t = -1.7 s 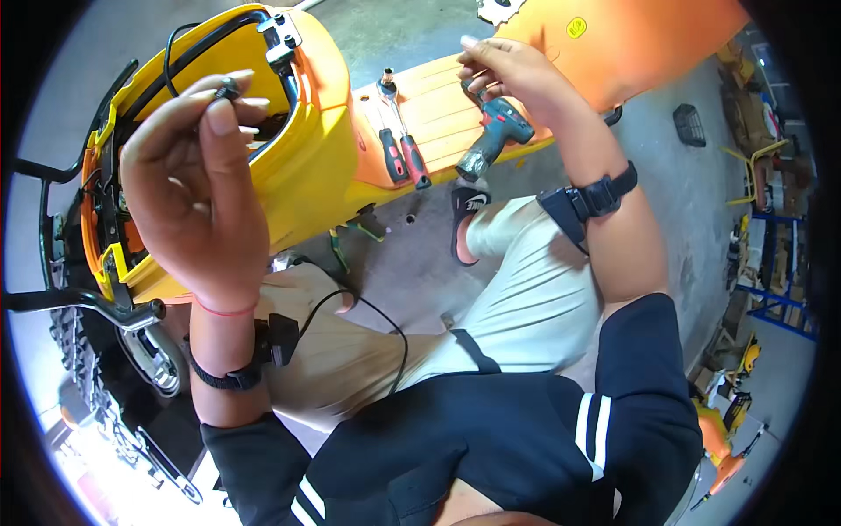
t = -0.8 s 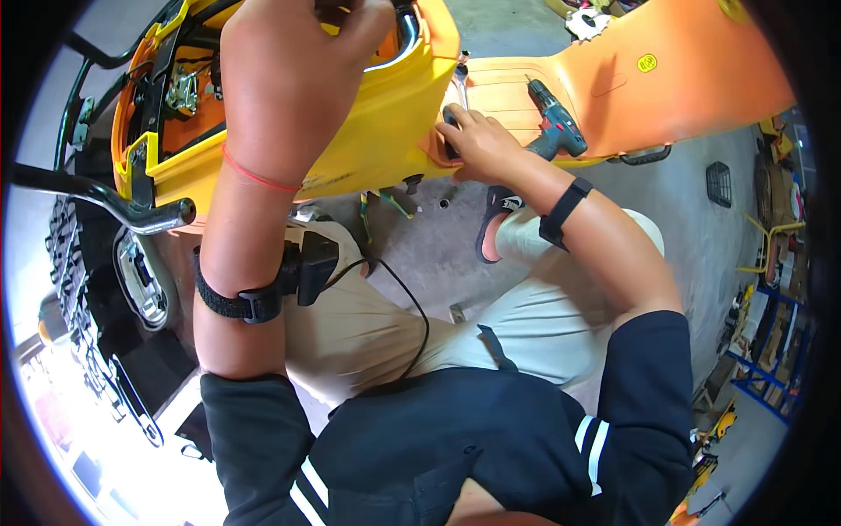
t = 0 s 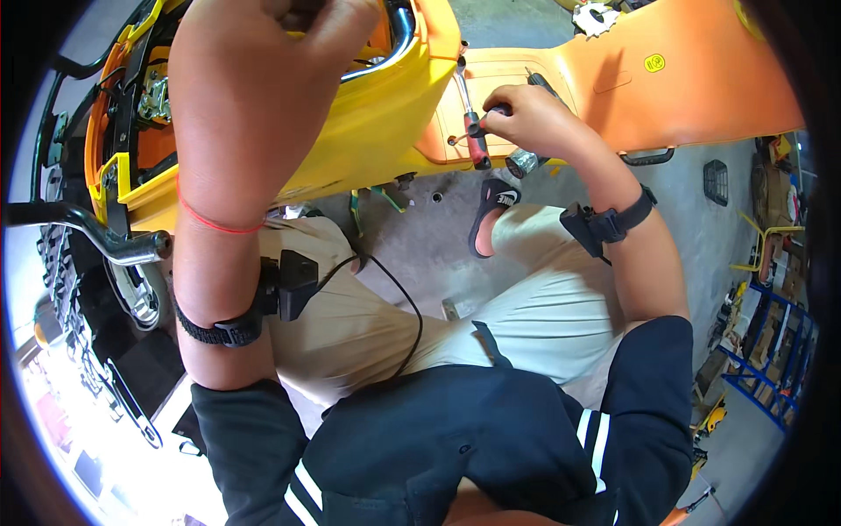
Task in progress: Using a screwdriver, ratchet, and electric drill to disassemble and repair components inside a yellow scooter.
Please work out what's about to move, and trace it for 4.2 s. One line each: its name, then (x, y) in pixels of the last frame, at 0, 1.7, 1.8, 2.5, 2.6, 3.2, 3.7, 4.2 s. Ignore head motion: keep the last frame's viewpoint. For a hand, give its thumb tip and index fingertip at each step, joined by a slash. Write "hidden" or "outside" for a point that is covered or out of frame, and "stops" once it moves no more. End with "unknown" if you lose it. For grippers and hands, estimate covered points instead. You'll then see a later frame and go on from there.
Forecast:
black and red screwdriver: (488, 124) (432, 144) (429, 145) (452, 149) (455, 149) (469, 147) (668, 251) (776, 399)
left hand: outside outside outside outside outside outside outside (434, 101)/(442, 73)
right hand: (490, 119)/(493, 112) (488, 128)/(487, 120) (480, 124)/(492, 123) (502, 146)/(492, 129) (491, 141)/(486, 124) (478, 125)/(492, 134) (579, 132)/(561, 102) (656, 167)/(632, 127)

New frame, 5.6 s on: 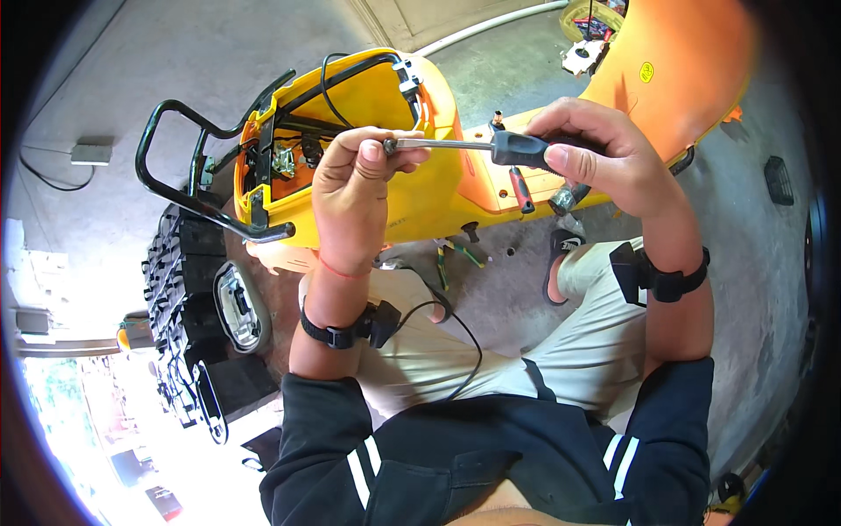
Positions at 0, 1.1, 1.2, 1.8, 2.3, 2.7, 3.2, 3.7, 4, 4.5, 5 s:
black and red screwdriver: (509, 147) (470, 178) (471, 180) (455, 183) (467, 157) (487, 147) (503, 169) (522, 147) (559, 122) (528, 186) (526, 187)
small dark metal part: (390, 145) (410, 159) (407, 159) (382, 150) (379, 145) (395, 151) (409, 152) hidden hidden hidden hidden
left hand: (366, 146)/(388, 135) (376, 159)/(406, 148) (374, 159)/(404, 148) (357, 151)/(379, 143) (359, 139)/(372, 145) (376, 139)/(387, 147) (401, 145)/(404, 142) (418, 133)/(420, 125) (358, 110)/(357, 101) (369, 111)/(360, 98) (368, 104)/(360, 101)
right hand: (545, 155)/(527, 141) (486, 170)/(462, 169) (483, 168)/(459, 172) (473, 168)/(461, 195) (494, 136)/(498, 161) (501, 162)/(511, 133) (513, 197)/(511, 171) (528, 173)/(526, 141) (564, 135)/(568, 133) (538, 189)/(544, 181) (535, 188)/(540, 182)

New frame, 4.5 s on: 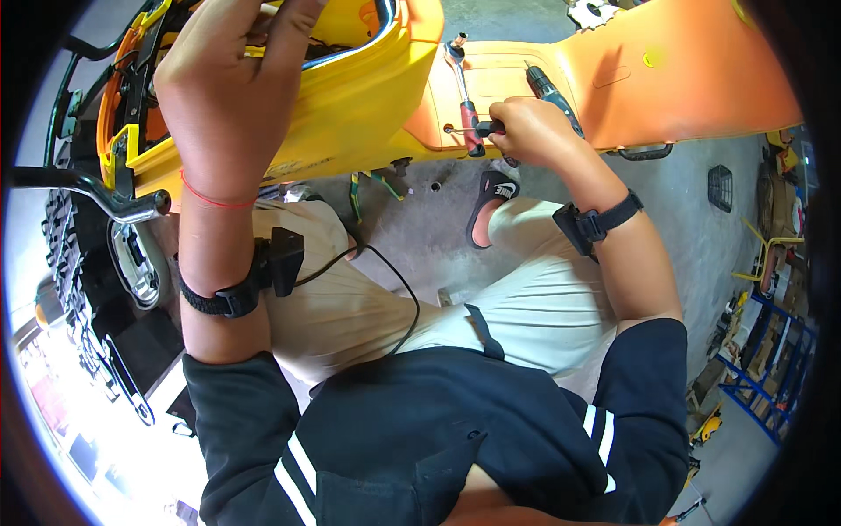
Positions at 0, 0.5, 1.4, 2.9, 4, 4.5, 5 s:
black and red screwdriver: (486, 128) (482, 128) (485, 130) hidden (565, 95) (577, 72) (555, 58)
small dark metal part: hidden hidden hidden hidden (403, 29) (429, 10) (412, 7)
left hand: outside outside outside outside (392, 53)/(372, 0) (422, 36)/outside (399, 22)/outside
right hand: (498, 135)/(506, 126) (494, 133)/(499, 126) (501, 131)/(506, 127) (450, 170)/(452, 167) (582, 141)/(591, 85) (592, 114)/(603, 62) (567, 92)/(576, 41)

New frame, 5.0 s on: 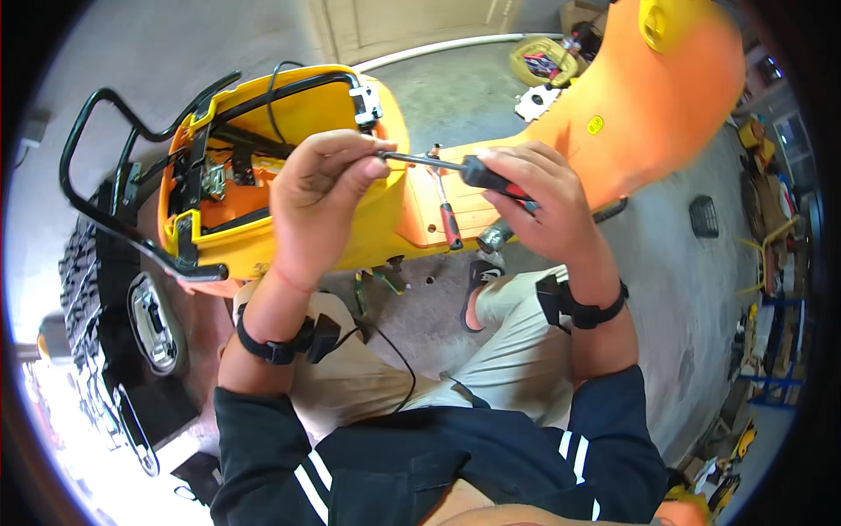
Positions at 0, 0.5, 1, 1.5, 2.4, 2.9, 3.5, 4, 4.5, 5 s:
black and red screwdriver: (473, 171) (456, 174) (463, 187) (496, 158) (473, 179) (511, 166) (493, 179) (502, 176) (485, 182) (484, 182)
small dark metal part: (381, 155) (358, 161) hidden hidden hidden hidden hidden (462, 206) (458, 210) (455, 215)
left hand: (375, 165)/(368, 141) (346, 155)/(354, 143) (361, 177)/(357, 155) (372, 173)/(360, 146) (450, 226)/(457, 193) (433, 210)/(459, 197) (446, 218)/(457, 193) (449, 218)/(454, 205) (456, 239)/(469, 199) (450, 228)/(462, 201)
right hand: (489, 191)/(481, 157) (471, 194)/(464, 164) (481, 206)/(477, 178) (495, 187)/(496, 155) (448, 208)/(447, 197) (483, 182)/(487, 181) (465, 203)/(471, 195) (471, 197)/(474, 194) (461, 213)/(461, 200) (458, 218)/(461, 198)

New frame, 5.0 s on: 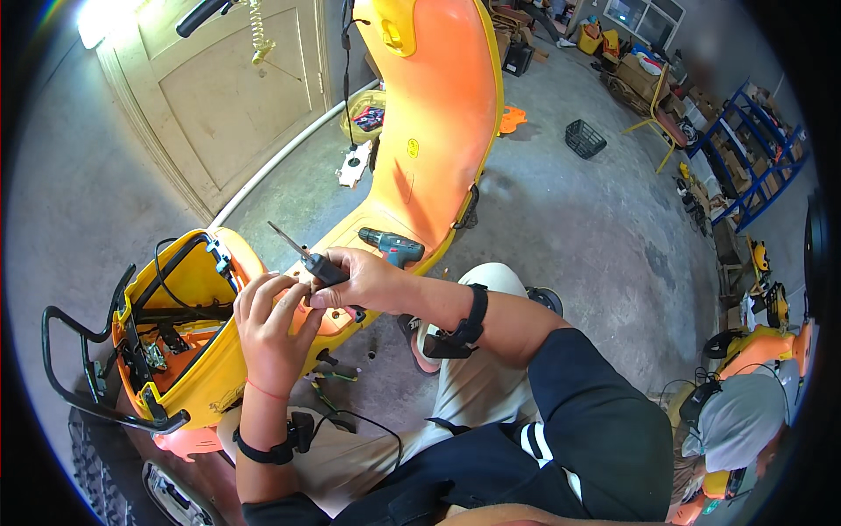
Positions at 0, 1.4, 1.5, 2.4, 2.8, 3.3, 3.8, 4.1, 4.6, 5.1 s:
black and red screwdriver: (317, 264) (327, 257) (328, 255) (340, 240) (341, 246) (337, 260) (337, 254) (337, 278) stops
small dark metal part: (309, 300) (313, 286) (313, 286) (321, 267) (323, 277) (320, 292) (287, 284) (271, 279) stops
left hand: (313, 311)/(303, 288) (311, 309)/(302, 283) (312, 310)/(304, 282) (305, 299)/(297, 293) (313, 301)/(301, 269) (318, 302)/(314, 283) (283, 288)/(292, 277) (264, 283)/(276, 271) (261, 287)/(269, 274) (265, 287)/(267, 275)
right hand: (310, 302)/(311, 285) (315, 289)/(317, 277) (315, 289)/(319, 276) (324, 271)/(330, 262) (324, 282)/(330, 269) (325, 298)/(328, 278) (327, 288)/(332, 273) (334, 308)/(336, 290) stops

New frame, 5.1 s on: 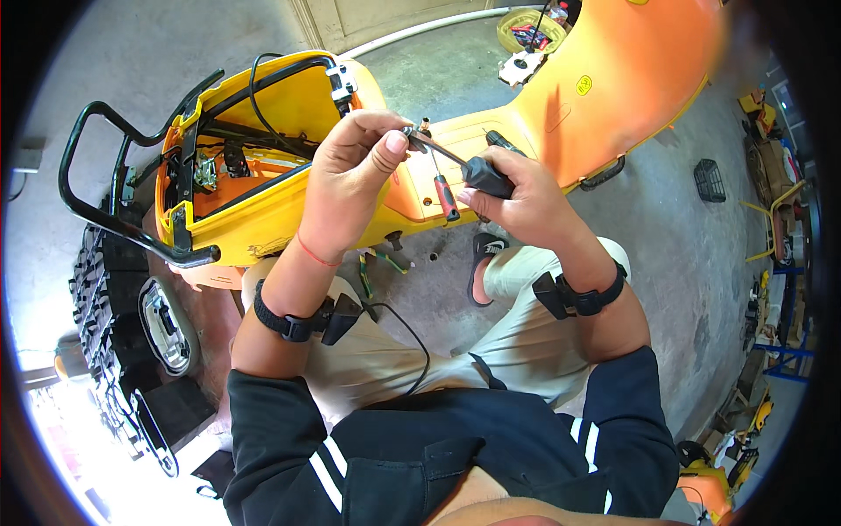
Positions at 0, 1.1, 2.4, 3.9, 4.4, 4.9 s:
black and red screwdriver: (478, 172) (482, 174) (466, 210) (488, 196) (492, 173) (500, 169)
left hand: (398, 136)/(404, 125) (405, 142)/(413, 131) (410, 142)/(417, 130) (413, 153)/(413, 129) stops
right hand: (459, 198)/(473, 178) (471, 193)/(476, 177) (467, 252)/(441, 250) (480, 232)/(463, 215) (488, 192)/(486, 163) (503, 180)/(500, 139)

